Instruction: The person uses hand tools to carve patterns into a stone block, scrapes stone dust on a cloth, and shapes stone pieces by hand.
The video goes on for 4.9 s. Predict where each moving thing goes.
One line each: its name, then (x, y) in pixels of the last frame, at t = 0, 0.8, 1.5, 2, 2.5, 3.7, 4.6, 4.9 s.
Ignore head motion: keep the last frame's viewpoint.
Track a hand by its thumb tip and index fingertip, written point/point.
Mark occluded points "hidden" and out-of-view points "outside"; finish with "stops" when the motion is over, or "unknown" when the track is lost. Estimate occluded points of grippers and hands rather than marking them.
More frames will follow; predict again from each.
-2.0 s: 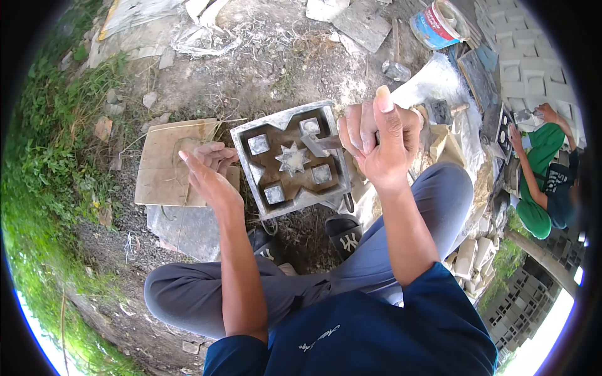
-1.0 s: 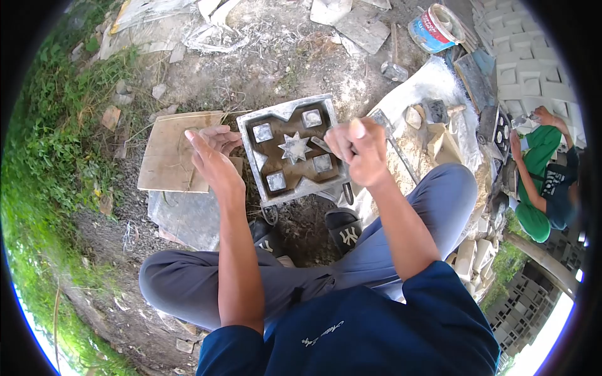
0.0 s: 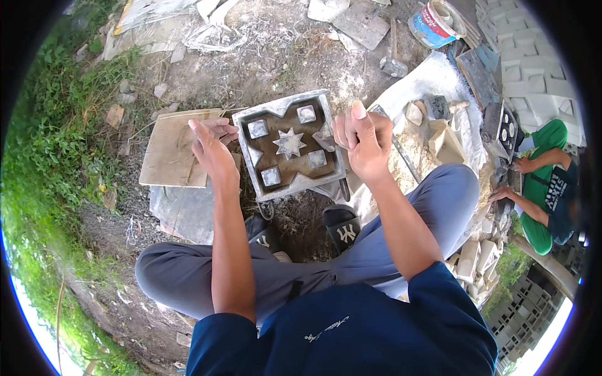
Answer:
flat-headed metal tamping tool with rusty handle: (334, 138) (316, 134) (315, 133) (311, 137) (314, 138) (318, 128) (328, 129) (325, 131)
right hand: (359, 107)/(355, 145) (325, 120)/(329, 133) (326, 104)/(326, 134) (320, 113)/(320, 139) (324, 114)/(326, 141) (330, 92)/(325, 119) (339, 89)/(334, 118) (338, 101)/(332, 129)

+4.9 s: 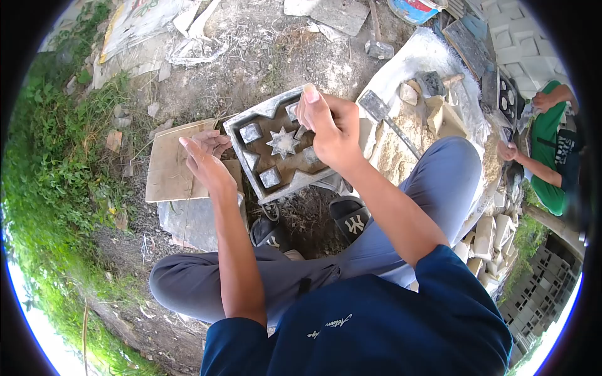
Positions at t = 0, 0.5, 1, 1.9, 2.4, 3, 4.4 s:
flat-headed metal tamping tool with rusty handle: (304, 128) (301, 129) (300, 132) (308, 117) (314, 137) (304, 137) (287, 142)
right hand: (310, 95)/(312, 124) (280, 96)/(292, 121) (278, 102)/(292, 120) (271, 113)/(290, 128) (362, 105)/(349, 134) (335, 97)/(334, 137) (317, 139)/(329, 166)

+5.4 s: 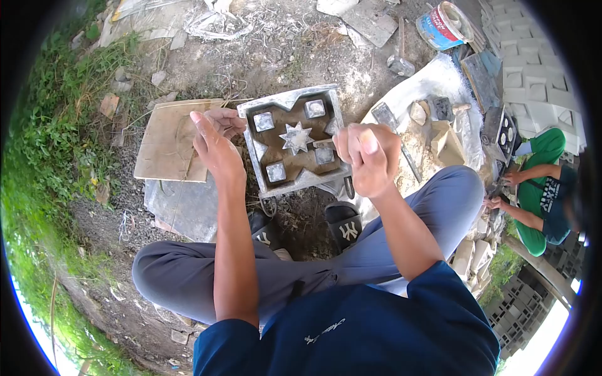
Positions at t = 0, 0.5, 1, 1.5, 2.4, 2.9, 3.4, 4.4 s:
flat-headed metal tamping tool with rusty handle: (333, 143) (333, 141) (324, 146) (321, 144) (373, 126) (357, 130) (332, 132) (329, 140)
right hand: (363, 131)/(364, 162) (359, 130)/(360, 160) (332, 129)/(346, 158) (325, 123)/(339, 150) (422, 97)/(403, 132) (392, 111)/(377, 142) (334, 112)/(336, 129) (329, 140)/(332, 141)

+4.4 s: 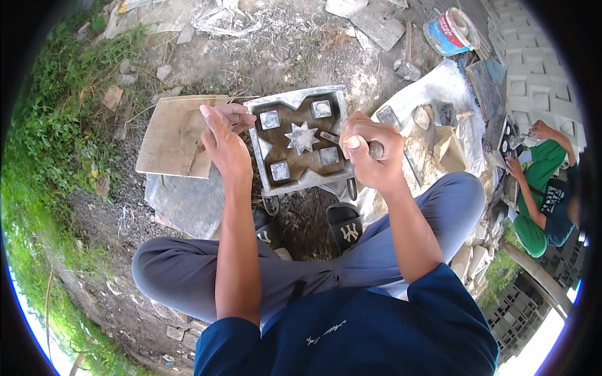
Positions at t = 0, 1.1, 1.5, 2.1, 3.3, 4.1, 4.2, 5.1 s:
flat-headed metal tamping tool with rusty handle: (339, 141) (341, 142) (339, 139) (350, 145) (388, 180) (387, 194) (391, 227) (304, 174)
left hand: (202, 108)/(242, 111) (204, 110)/(244, 113) (204, 108)/(245, 112) (201, 110)/(241, 112) (280, 115)/(282, 125) (312, 194)/(290, 145) (310, 195)/(283, 144) (306, 190)/(261, 145)
right hand: (339, 141)/(341, 143) (348, 123)/(344, 141) (334, 112)/(335, 128) (366, 122)/(363, 151) (408, 153)/(397, 182) (403, 162)/(392, 189) (433, 191)/(412, 206) (279, 151)/(297, 172)

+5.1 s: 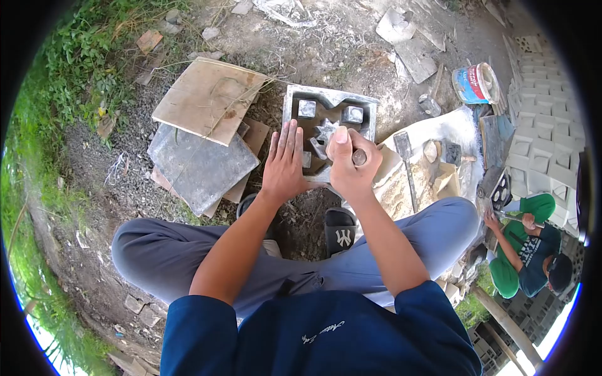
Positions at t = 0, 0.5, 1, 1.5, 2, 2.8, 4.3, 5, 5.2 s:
flat-headed metal tamping tool with rusty handle: (353, 156) (326, 147) (318, 147) (391, 110) (394, 111) (369, 117) stops
small trowel with wooden handle: hidden hidden hidden hidden hidden (391, 242) (391, 242) (409, 235) (403, 231)
left hand: (323, 183)/(297, 127) (273, 140)/(258, 121) (249, 119)/(263, 107) (242, 94)/(257, 87) (277, 90)/(285, 78) (386, 209)/(386, 168) (427, 178)/(426, 165) (389, 220)/(391, 212) (389, 224)/(389, 216)
right hand: (338, 129)/(341, 155) (342, 112)/(338, 145) (297, 106)/(304, 126) (454, 125)/(445, 133) (417, 142)/(414, 138) (516, 228)/(511, 208) (447, 200)/(442, 196) (399, 244)/(398, 245) (395, 240)/(395, 241)

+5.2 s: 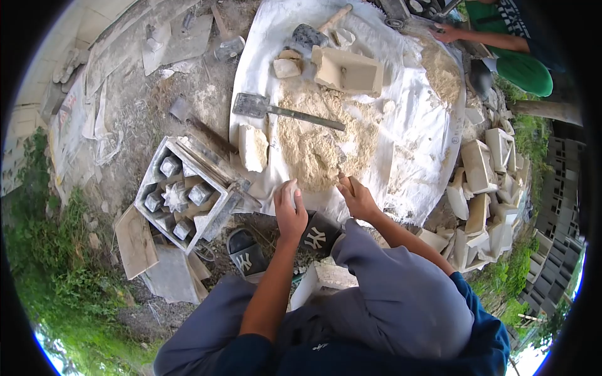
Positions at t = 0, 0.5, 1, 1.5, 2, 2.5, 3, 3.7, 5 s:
small trowel with wooden handle: (340, 167) (345, 156) (335, 160) (321, 174) (356, 159) (320, 148) (329, 155) (321, 155) (360, 100)
left hand: (298, 190)/(295, 180) (306, 196)/(284, 182) (316, 178)/(298, 161) (297, 185)/(286, 168) (324, 165)/(290, 148) (298, 142)/(286, 129) (312, 160)/(295, 138) (291, 160)/(289, 153) (278, 122)/(283, 110)
right hand: (338, 187)/(345, 183) (350, 184)/(356, 169) (337, 191)/(340, 179) (336, 200)/(336, 189) (353, 181)/(357, 173) (329, 169)/(330, 159) (334, 176)/(336, 165) (335, 170)/(333, 164) (372, 131)/(366, 110)

